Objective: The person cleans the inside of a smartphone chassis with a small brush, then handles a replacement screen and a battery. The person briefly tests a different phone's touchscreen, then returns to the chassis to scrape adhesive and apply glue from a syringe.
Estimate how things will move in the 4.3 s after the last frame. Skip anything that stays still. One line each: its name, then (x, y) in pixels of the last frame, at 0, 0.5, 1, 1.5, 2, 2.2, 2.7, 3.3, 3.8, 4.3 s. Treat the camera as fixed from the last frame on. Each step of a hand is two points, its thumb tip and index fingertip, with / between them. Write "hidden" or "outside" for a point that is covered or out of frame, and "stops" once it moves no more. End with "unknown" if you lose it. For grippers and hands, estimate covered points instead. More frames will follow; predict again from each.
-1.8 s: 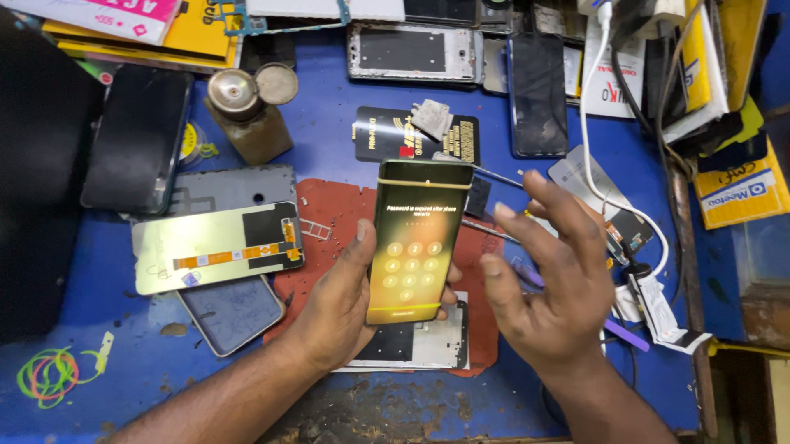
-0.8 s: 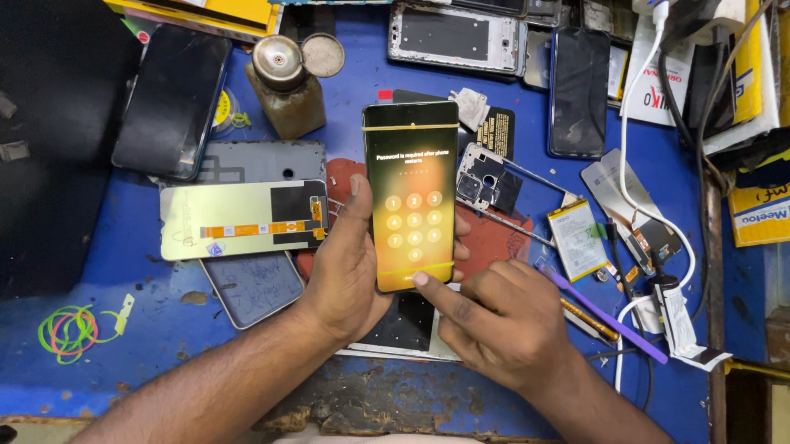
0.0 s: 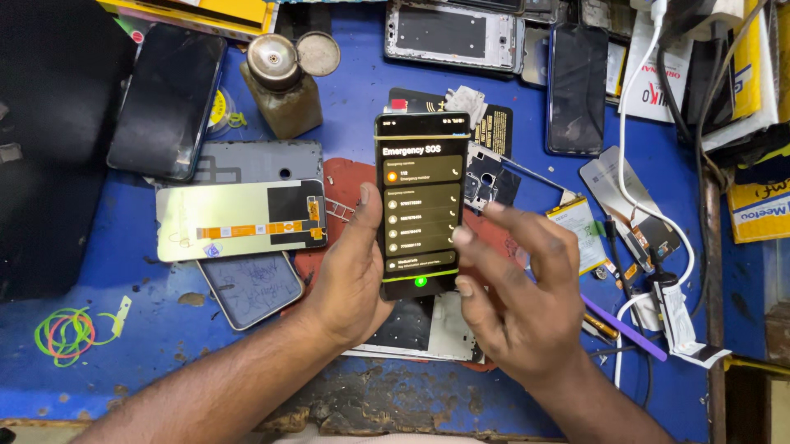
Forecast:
smartphone with rubber bands: (421, 205) (413, 199) (415, 201) (407, 195) (411, 197) (420, 203) (426, 214) (426, 216) (444, 238) (429, 205)
left hand: (363, 189)/(443, 199) (353, 181)/(447, 199) (356, 184)/(447, 200) (347, 176)/(437, 191) (352, 180)/(438, 197) (362, 187)/(446, 199) (366, 195)/(443, 195) (369, 194)/(453, 209) (393, 218)/(465, 234) (373, 199)/(455, 205)
right hand: (460, 273)/(461, 232) (478, 291)/(453, 268) (480, 280)/(456, 258) (471, 298)/(443, 279) (474, 294)/(445, 272) (465, 274)/(476, 222) (453, 275)/(471, 218) (461, 269)/(479, 217) (466, 268)/(511, 191) (455, 268)/(509, 190)

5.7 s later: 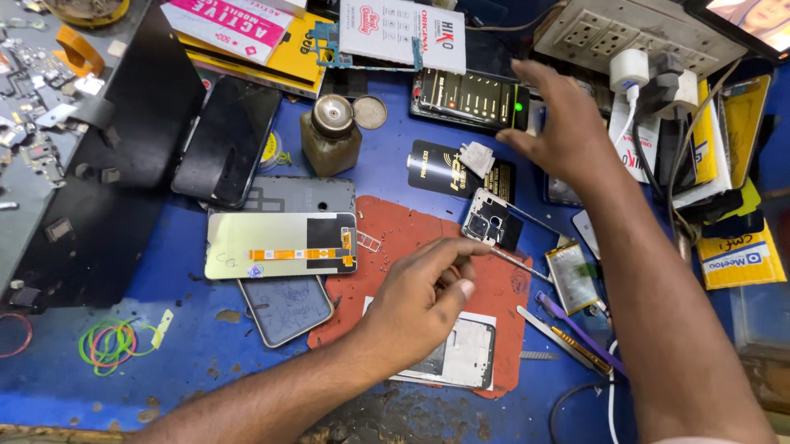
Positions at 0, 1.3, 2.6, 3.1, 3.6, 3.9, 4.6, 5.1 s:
purple toothbrush: (585, 338) (595, 344) (581, 338) (595, 351) (578, 338) (590, 331) (566, 334) (556, 315)
left hand: (462, 286)/(483, 253) (337, 346)/(349, 316) (392, 381)/(414, 318) (312, 370)/(347, 347) (342, 386)/(361, 365) (348, 366)/(361, 345) (251, 341)/(269, 325) (278, 289)/(273, 207)
right hand: (501, 138)/(518, 62) (588, 378)/(593, 364) (578, 365)/(583, 352) (602, 369)/(611, 362) (586, 348)/(585, 330) (605, 345)/(606, 330) (574, 338)/(581, 328) (574, 338)/(580, 324)

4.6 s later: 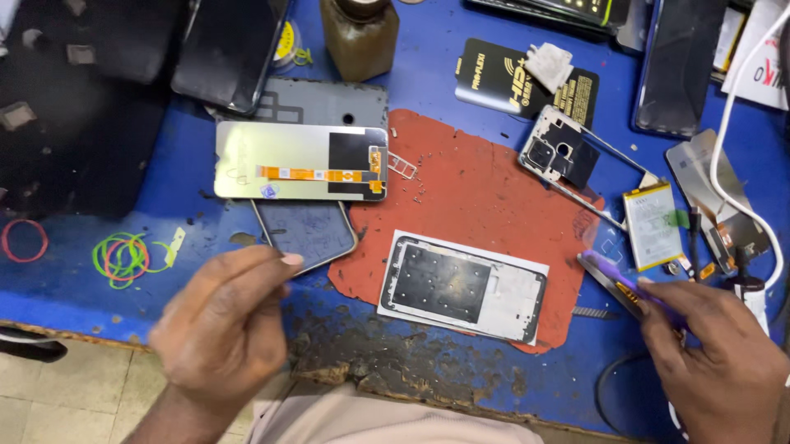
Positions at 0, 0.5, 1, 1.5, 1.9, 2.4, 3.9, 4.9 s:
purple toothbrush: (642, 292) (631, 268) (616, 257) (722, 319) stops
replacement screen with orange flex cable: (301, 162) (301, 162) (310, 157) (439, 219) (463, 257) (472, 260) (478, 289) (480, 284)
left hand: (269, 268)/(285, 252) (300, 214)/(291, 112) (290, 195)/(299, 148) (384, 230)/(392, 225) (420, 275)/(430, 269) (418, 311)/(426, 295) (419, 341)/(424, 323) (427, 340)/(430, 319)
right hand: (645, 297)/(657, 286) (644, 297)/(655, 282) (616, 291)/(623, 270) (551, 289)/(563, 214) (499, 261)/(493, 235) (506, 265)/(512, 226) (548, 265)/(562, 255) (566, 249)/(667, 176)

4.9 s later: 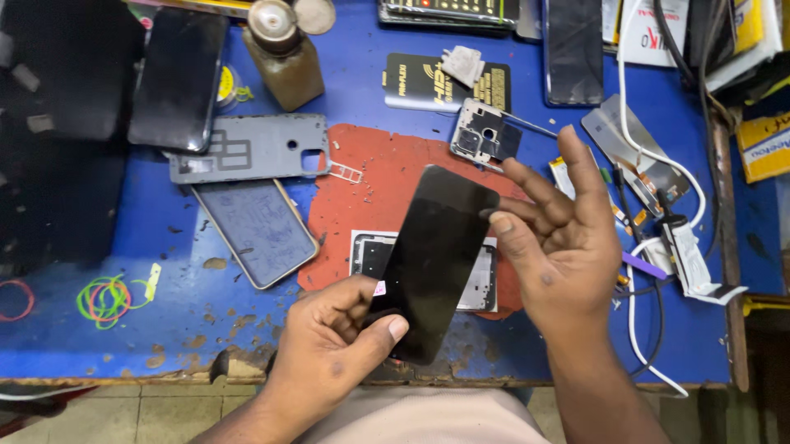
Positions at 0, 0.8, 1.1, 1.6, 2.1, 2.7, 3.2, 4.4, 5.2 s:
replacement screen with orange flex cable: (432, 263) (450, 313) (390, 243) (410, 242) (408, 238) (420, 256) (420, 256) (426, 267) (420, 262)
small metal blade: hidden hidden (541, 275) (542, 249) (510, 262) (452, 275) (449, 283) (467, 286) (457, 322)
left hand: (399, 325)/(399, 306) (411, 336)/(422, 295) (388, 288)/(377, 242) (404, 280)/(398, 237) (400, 278)/(394, 230) (409, 292)/(408, 244) (408, 291)/(406, 247) (411, 298)/(418, 253) (406, 291)/(411, 255)
right hand: (498, 218)/(567, 139) (589, 203)/(600, 175) (558, 283)/(562, 269) (552, 270)/(557, 248) (516, 270)/(518, 254) (477, 282)/(473, 271) (475, 288)/(469, 277) (490, 293)/(488, 277) (474, 329)/(475, 319)

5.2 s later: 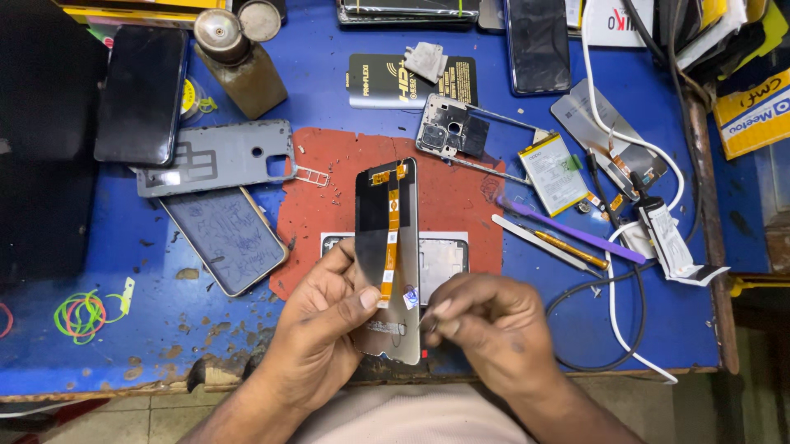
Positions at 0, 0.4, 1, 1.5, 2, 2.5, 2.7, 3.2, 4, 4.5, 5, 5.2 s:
small metal blade: (428, 318) (432, 279) (429, 290) (434, 273) (428, 278) (432, 284) (435, 286) (440, 290) (427, 285) (430, 292) (434, 298) (436, 299)
left hand: (372, 291)/(381, 254) (378, 298)/(377, 250) (380, 296)/(374, 249) (381, 294)/(373, 244) (381, 294)/(372, 243) (382, 294)/(371, 244) (383, 295)/(372, 245) (385, 295)/(372, 244) (386, 275)/(382, 249) stops
right hand: (446, 325)/(447, 315) (467, 288)/(454, 275) (471, 300)/(450, 285) (475, 284)/(459, 272) (470, 292)/(449, 275) (472, 298)/(450, 282) (472, 299)/(452, 282) (474, 304)/(457, 286) (444, 298)/(437, 284) (451, 305)/(443, 290) (457, 312)/(450, 296) (462, 316)/(453, 300)

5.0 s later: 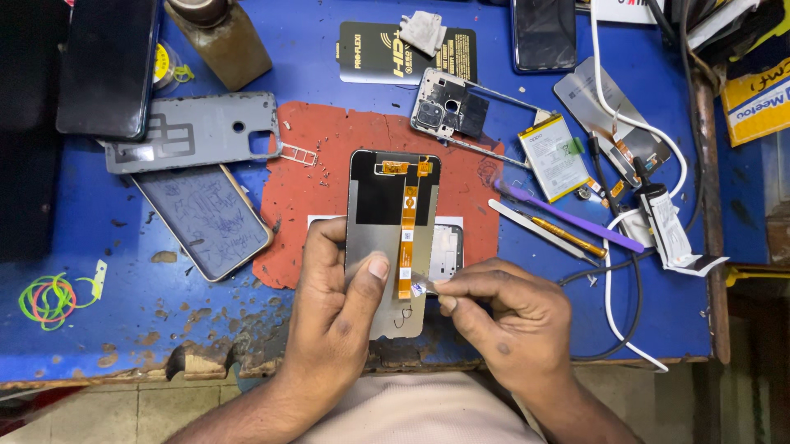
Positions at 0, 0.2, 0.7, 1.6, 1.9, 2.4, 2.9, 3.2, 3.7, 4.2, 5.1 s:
right hand: (450, 300)/(443, 284) (455, 304)/(446, 288) (455, 312)/(451, 297) (453, 305)/(439, 286) (457, 306)/(443, 291) (450, 315)/(446, 298) (459, 296)/(452, 280) (447, 297)/(434, 281) (458, 307)/(442, 292) (450, 316)/(442, 298) (453, 298)/(436, 283)

